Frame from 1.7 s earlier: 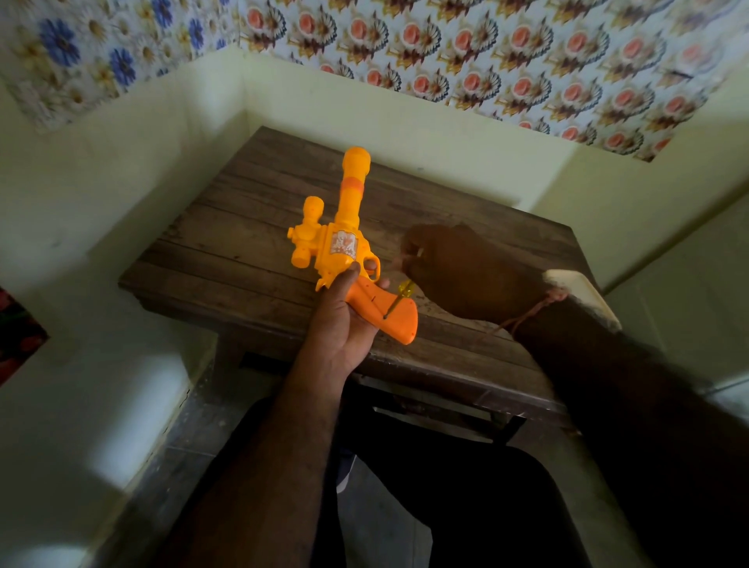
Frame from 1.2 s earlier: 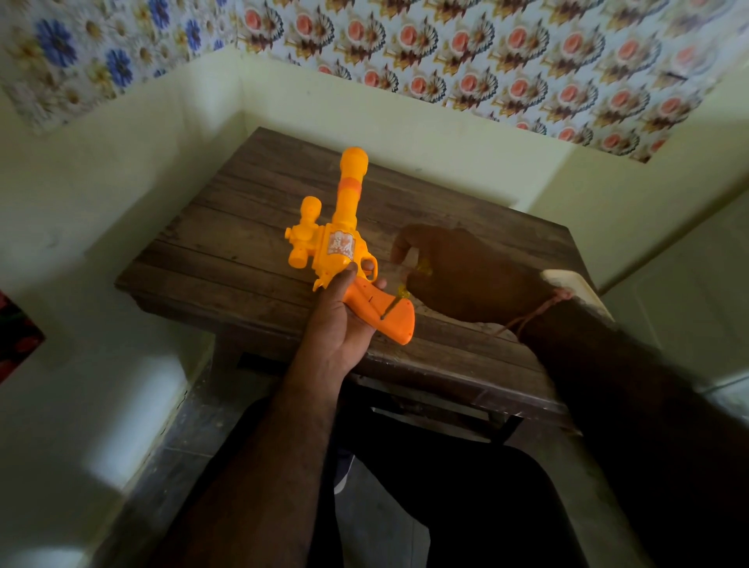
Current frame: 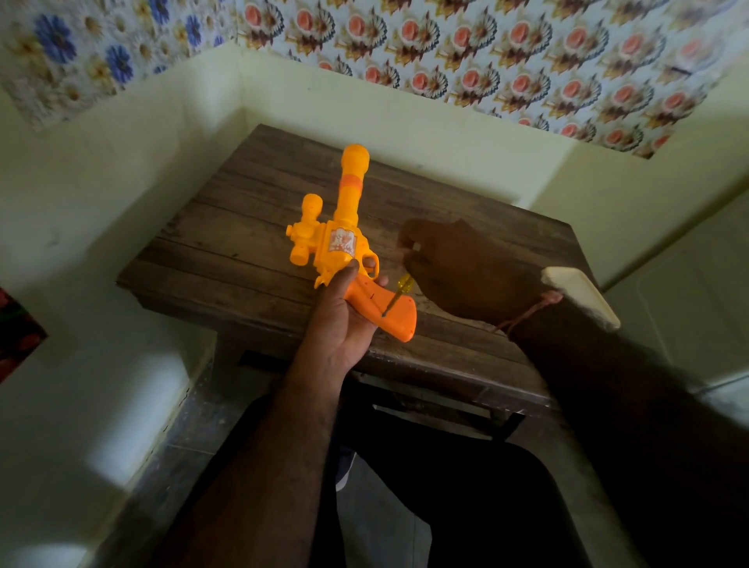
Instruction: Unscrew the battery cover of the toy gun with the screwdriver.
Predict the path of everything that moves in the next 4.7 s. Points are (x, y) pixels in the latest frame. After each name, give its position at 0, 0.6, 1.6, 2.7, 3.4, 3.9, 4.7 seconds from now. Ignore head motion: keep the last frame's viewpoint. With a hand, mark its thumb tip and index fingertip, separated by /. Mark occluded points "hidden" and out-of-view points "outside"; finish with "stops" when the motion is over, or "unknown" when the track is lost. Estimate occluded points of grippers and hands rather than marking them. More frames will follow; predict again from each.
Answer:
right hand: (400, 247)/(398, 250) (402, 256)/(394, 246) (401, 261)/(389, 252) (394, 261)/(394, 246) (392, 261)/(394, 248) (394, 251)/(393, 244) (397, 250)/(396, 244)

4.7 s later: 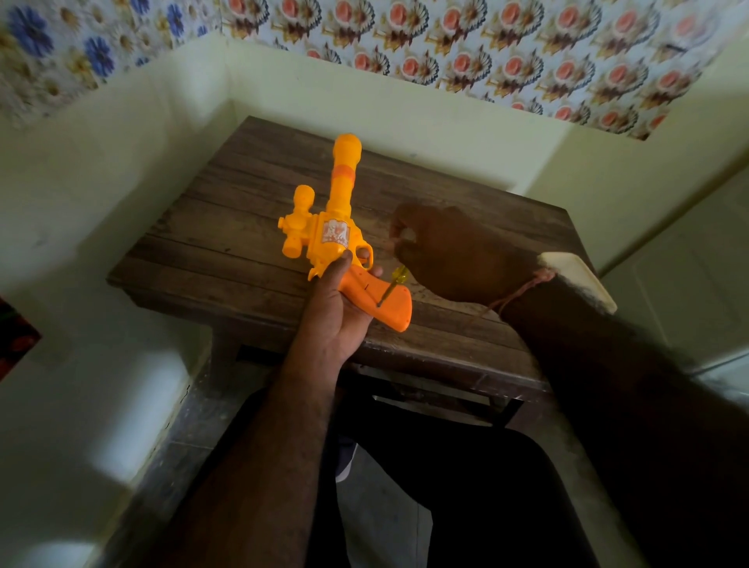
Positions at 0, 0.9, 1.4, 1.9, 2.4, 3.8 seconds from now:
right hand: (389, 238)/(387, 233) (384, 249)/(384, 226) (384, 245)/(383, 217) (383, 249)/(384, 224) (389, 244)/(384, 221) (373, 242)/(378, 227)

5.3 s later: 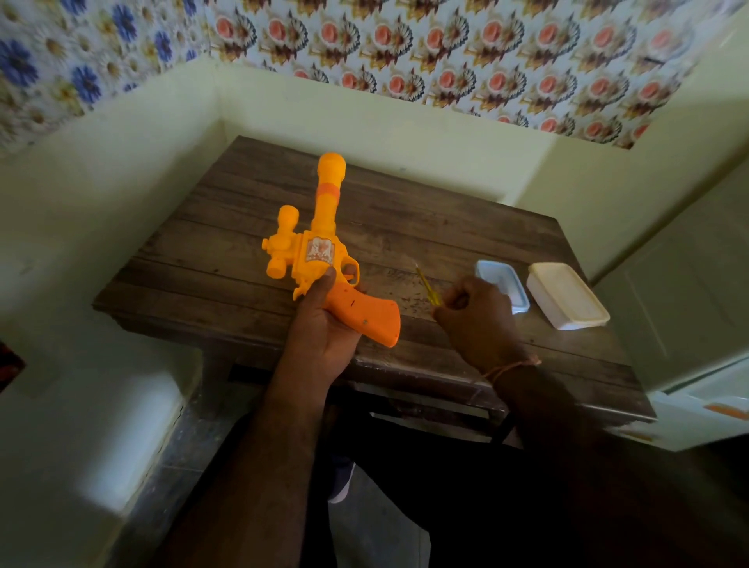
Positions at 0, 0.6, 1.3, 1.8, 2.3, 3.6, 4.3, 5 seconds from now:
yellow screwdriver: (435, 299) (416, 304) (408, 303) (404, 300) (390, 294) (387, 287) stops
right hand: (433, 308)/(442, 304) (413, 313)/(404, 304) (401, 313)/(395, 306) (403, 308)/(387, 301) (384, 268)/(380, 254) (376, 254)/(387, 264) (380, 264)/(374, 251) (383, 254)/(378, 254)

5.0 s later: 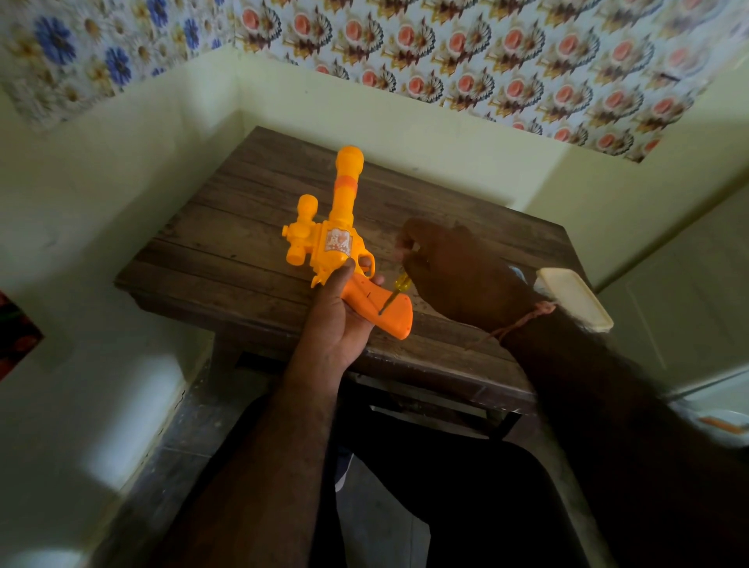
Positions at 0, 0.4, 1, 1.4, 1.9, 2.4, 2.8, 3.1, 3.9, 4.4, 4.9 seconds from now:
right hand: (403, 249)/(398, 249) (400, 244)/(396, 246) (396, 267)/(389, 244) (393, 254)/(392, 243) (406, 256)/(400, 246) (396, 267)/(388, 238) (394, 263)/(389, 247) (401, 255)/(398, 248) (390, 266)/(390, 253) (395, 251)/(393, 251) (393, 262)/(388, 256)

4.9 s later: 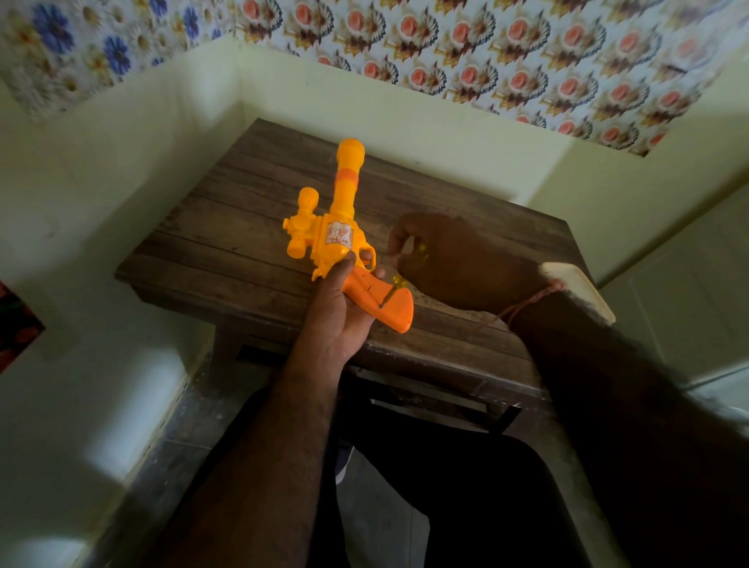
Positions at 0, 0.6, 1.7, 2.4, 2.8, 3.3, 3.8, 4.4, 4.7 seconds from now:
yellow screwdriver: (401, 274) (406, 267) (406, 268) (403, 274) (402, 275) (406, 278) (400, 274) (454, 247) (446, 302)
right hand: (394, 255)/(390, 248) (392, 269)/(394, 262) (400, 266)/(395, 244) (398, 257)/(392, 237) (394, 250)/(393, 241) (401, 241)/(399, 233) (393, 239)/(397, 239) (464, 247)/(462, 242) (452, 308)/(453, 300)

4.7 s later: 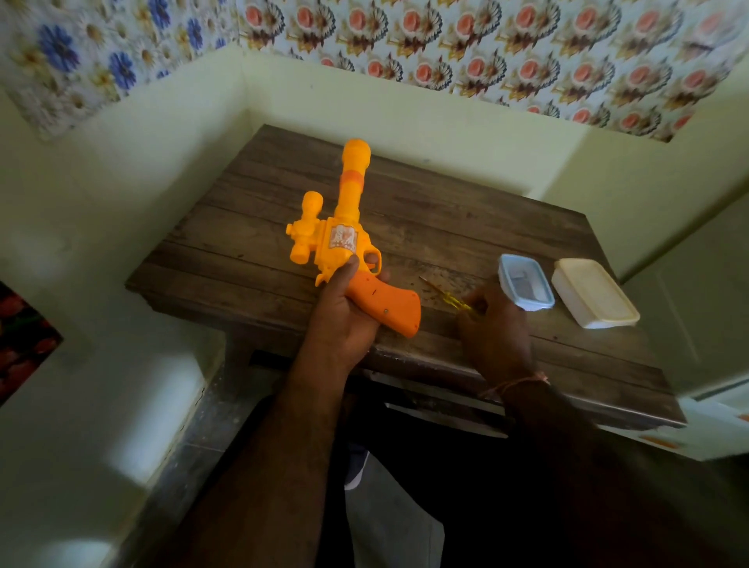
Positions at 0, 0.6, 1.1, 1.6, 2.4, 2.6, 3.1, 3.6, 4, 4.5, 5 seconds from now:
orange and yellow toy gun: (344, 238) (424, 209) (426, 230) (440, 250) (437, 251) (433, 252) (448, 240) (455, 234) (451, 228) stops
left hand: (358, 260)/(361, 248) (459, 229)/(429, 227) (456, 273)/(408, 227) (452, 288)/(435, 269) (454, 299)/(423, 266) (445, 299)/(422, 260) (452, 293)/(435, 233) (460, 294)/(440, 232) (458, 286)/(434, 227) stops
right hand: (462, 309)/(463, 302) (408, 294)/(388, 298) (421, 312)/(391, 295) (414, 325)/(404, 299) (419, 321)/(404, 296) (415, 324)/(395, 303) (428, 316)/(404, 296) (428, 315)/(402, 298) (432, 310)/(401, 297) (419, 318)/(392, 304) (418, 318)/(388, 304)

